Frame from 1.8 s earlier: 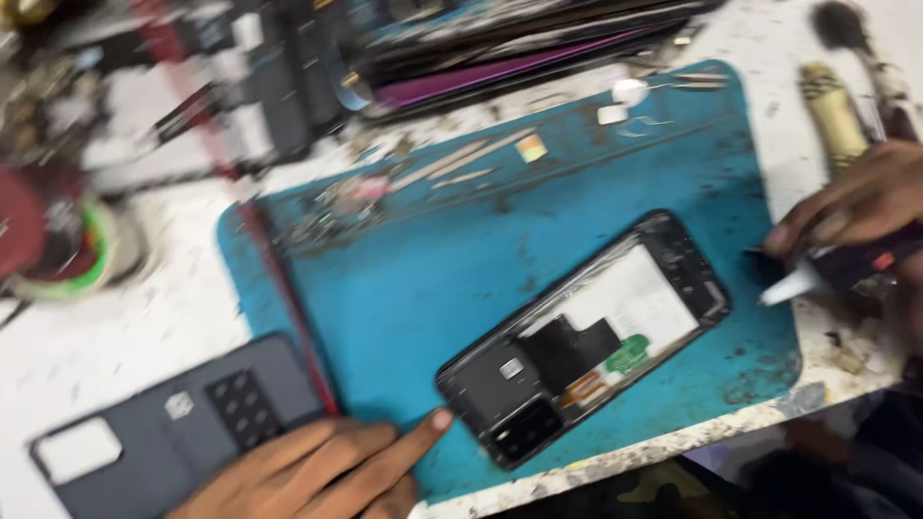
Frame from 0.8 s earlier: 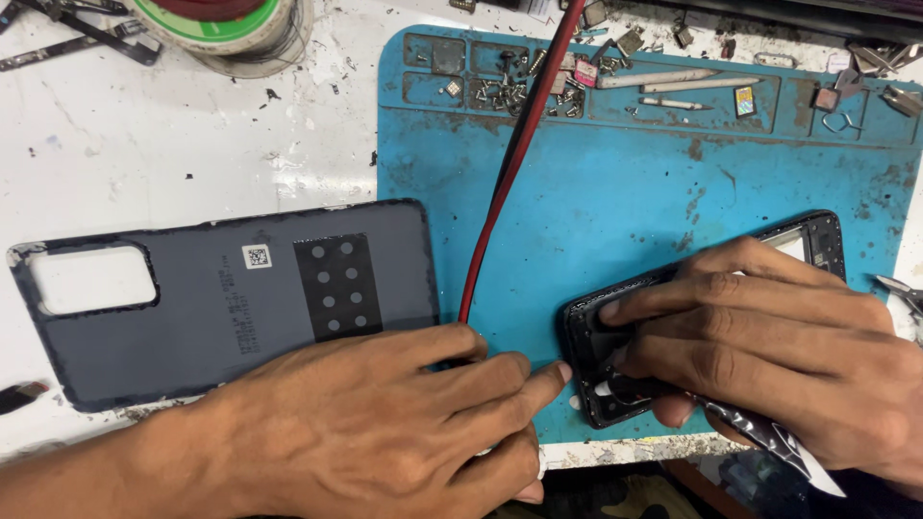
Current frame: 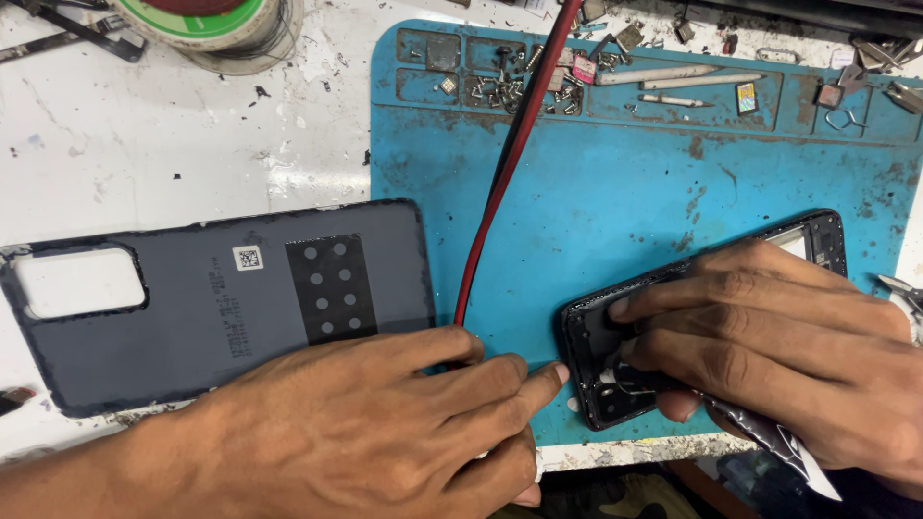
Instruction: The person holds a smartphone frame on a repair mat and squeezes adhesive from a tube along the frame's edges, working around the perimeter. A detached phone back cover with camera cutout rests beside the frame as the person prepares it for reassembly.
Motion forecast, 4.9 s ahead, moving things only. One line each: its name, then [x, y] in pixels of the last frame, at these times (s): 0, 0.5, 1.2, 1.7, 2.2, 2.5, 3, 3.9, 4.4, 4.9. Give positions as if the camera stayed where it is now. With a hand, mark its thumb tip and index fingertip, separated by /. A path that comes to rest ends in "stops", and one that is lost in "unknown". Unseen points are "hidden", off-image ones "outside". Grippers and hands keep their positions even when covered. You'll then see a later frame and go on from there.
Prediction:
black adhesive tube with white nozzle: [728, 412] [737, 410] [755, 408] [772, 403] [788, 397] [795, 395] [820, 392] [864, 473] [707, 487] [668, 466]
small white cap with pin: [538, 464] [539, 463] [545, 464] [547, 463] [549, 462] [553, 458] [553, 459] [547, 464] [547, 483] [533, 482]
left hand: [493, 514]/[491, 430] [505, 513]/[491, 429] [510, 510]/[492, 431] [508, 510]/[498, 433] [513, 499]/[508, 434] [514, 494]/[508, 432] [500, 479]/[513, 428] [476, 458]/[516, 427] [481, 460]/[510, 437] [482, 483]/[478, 455]
right hand: [639, 396]/[636, 340] [642, 393]/[639, 341] [672, 393]/[661, 333] [684, 392]/[675, 326] [707, 383]/[692, 322] [721, 385]/[702, 322] [732, 370]/[718, 313] [836, 461]/[797, 405] [691, 478]/[702, 432] [678, 442]/[665, 417]

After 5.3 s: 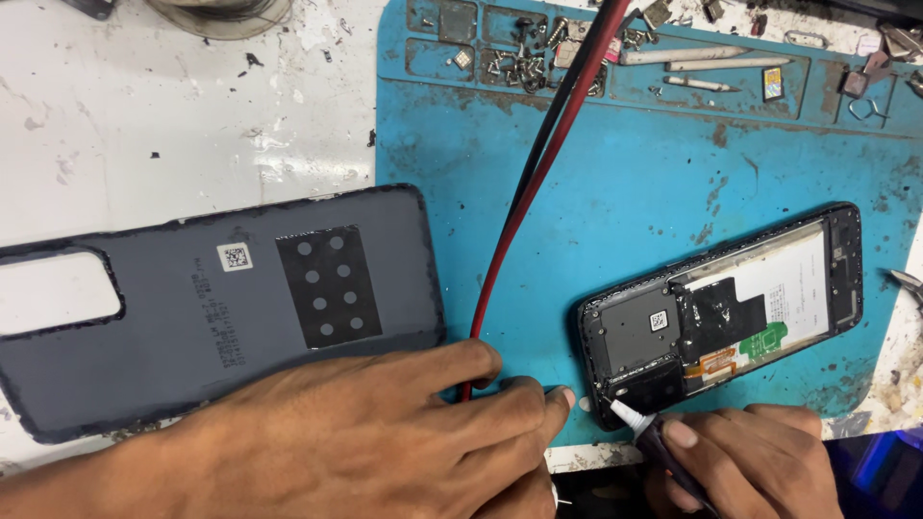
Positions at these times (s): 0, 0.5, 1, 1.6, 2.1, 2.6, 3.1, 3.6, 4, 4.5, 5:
black adhesive tube with white nozzle: [681, 470] [668, 471] [672, 485] [684, 487] [689, 491] [696, 490] [708, 485] [719, 481] [728, 480] [742, 472] [770, 465]
small white cap with pin: [554, 496] hidden hidden hidden [547, 516] [557, 512] [561, 510] [566, 506] stops
left hand: [498, 502]/[499, 469] outside/[487, 481] outside/[472, 485] outside/[502, 486] outside/[498, 486] outside/[504, 481] [496, 515]/[512, 476] [501, 501]/[515, 475] [486, 491]/[513, 460] [483, 486]/[517, 460] [504, 493]/[530, 468]
right hand: [674, 458]/[677, 421] [672, 465]/[672, 433] [648, 472]/[674, 437] [696, 486]/[679, 447] [704, 497]/[682, 450] [719, 496]/[698, 451] [723, 484]/[710, 435] [725, 475]/[715, 436] [739, 470]/[735, 435] [735, 464]/[729, 422] [774, 455]/[768, 409]

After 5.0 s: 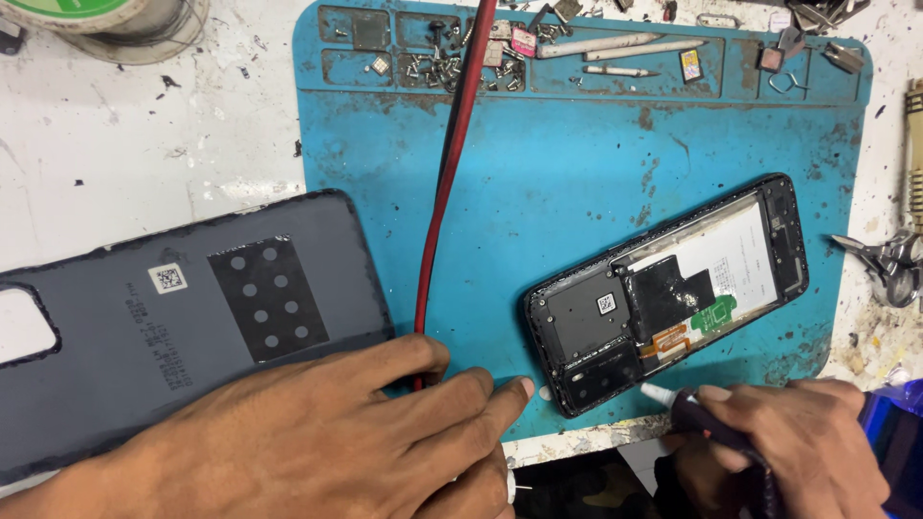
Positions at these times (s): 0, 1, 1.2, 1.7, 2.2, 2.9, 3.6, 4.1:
black adhesive tube with white nozzle: [724, 434] [732, 412] [750, 384] outside outside outside outside outside
small white cap with pin: [511, 486] [509, 497] outside outside outside outside outside outside
left hand: [445, 483]/[470, 457] [426, 502]/[447, 467] outside outside outside outside outside outside
right hand: [729, 425]/[716, 379] [741, 406]/[741, 382] [711, 374]/[713, 349] outside outside outside outside outside

